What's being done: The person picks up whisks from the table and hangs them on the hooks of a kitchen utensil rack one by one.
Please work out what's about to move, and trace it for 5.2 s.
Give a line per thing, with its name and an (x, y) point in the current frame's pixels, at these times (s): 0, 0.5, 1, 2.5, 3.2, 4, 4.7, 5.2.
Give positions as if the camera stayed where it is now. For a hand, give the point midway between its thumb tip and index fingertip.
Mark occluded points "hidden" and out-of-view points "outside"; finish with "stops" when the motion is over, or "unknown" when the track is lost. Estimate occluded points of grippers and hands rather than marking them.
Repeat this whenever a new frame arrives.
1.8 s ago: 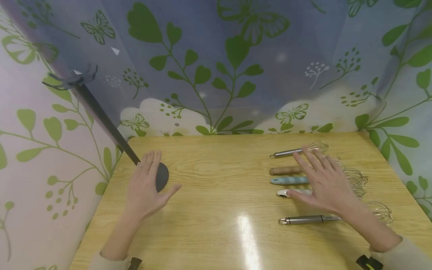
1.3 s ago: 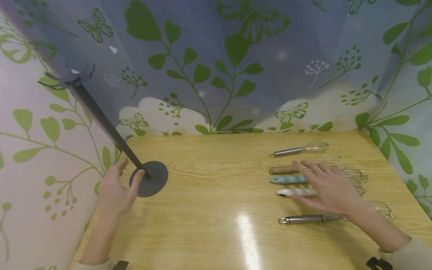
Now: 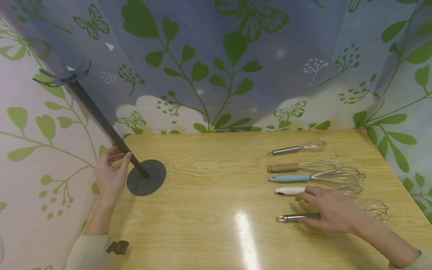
black utensil rack with hooks: (113, 131) (112, 132) (112, 132) (126, 133) (146, 132) (161, 133) (172, 133) (181, 134)
large steel whisk with loop handle: (315, 217) (315, 217) (316, 217) (313, 219) (317, 223) (318, 226) stops
left hand: (131, 149) (131, 150) (131, 149) (143, 149) (161, 149) (174, 149) (183, 150) (191, 151)
right hand: (292, 206) (294, 212) (295, 215) stops

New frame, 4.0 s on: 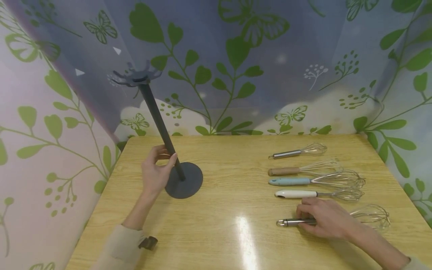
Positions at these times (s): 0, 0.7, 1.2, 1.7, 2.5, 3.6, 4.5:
black utensil rack with hooks: (164, 134) (175, 134) (184, 135) (193, 136) (202, 137) (218, 139) (224, 139)
left hand: (176, 151) (185, 152) (193, 153) (200, 155) (208, 157) (221, 161) (226, 161)

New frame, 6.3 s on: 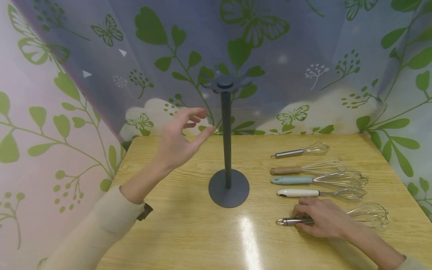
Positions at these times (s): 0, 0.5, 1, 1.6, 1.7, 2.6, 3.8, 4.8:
large steel whisk with loop handle: (313, 220) (312, 220) (312, 220) (311, 221) (311, 221) (310, 218) (313, 207) (302, 191)
left hand: (209, 122) (202, 98) (212, 90) (218, 95) stops
right hand: (291, 218) (291, 219) (290, 219) (290, 218) (290, 219) (287, 217) (288, 201) (281, 181)

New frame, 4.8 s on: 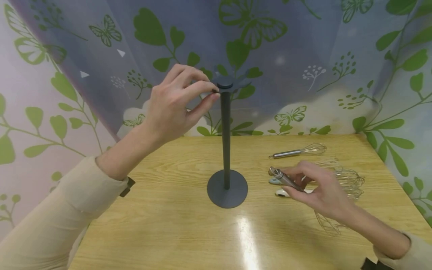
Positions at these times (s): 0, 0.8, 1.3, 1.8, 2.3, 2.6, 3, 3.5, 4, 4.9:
large steel whisk with loop handle: (300, 191) (287, 183) (273, 175) (265, 171) (258, 161) (256, 157) (253, 151) (250, 145) (247, 142) (245, 143)
right hand: (280, 181) (271, 169) (263, 162) (257, 153) (253, 141) (252, 135) (249, 126) (246, 118) (241, 116) (240, 118)

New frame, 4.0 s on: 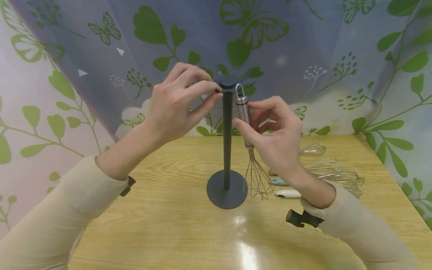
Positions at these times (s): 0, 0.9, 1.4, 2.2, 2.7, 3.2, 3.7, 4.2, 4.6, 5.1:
large steel whisk with loop handle: (248, 143) (246, 144) (242, 145) (235, 141) stops
right hand: (243, 116) (241, 118) (239, 119) (235, 120) (238, 122) (248, 127) (256, 137) (265, 146) (268, 155) (271, 167)

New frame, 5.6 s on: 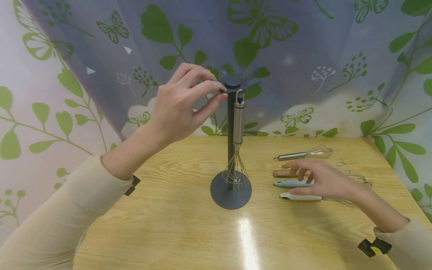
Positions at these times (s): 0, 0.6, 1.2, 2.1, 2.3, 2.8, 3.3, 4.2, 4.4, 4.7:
right hand: (282, 177) (281, 183) (290, 187) (290, 191) (291, 192) (293, 192) stops

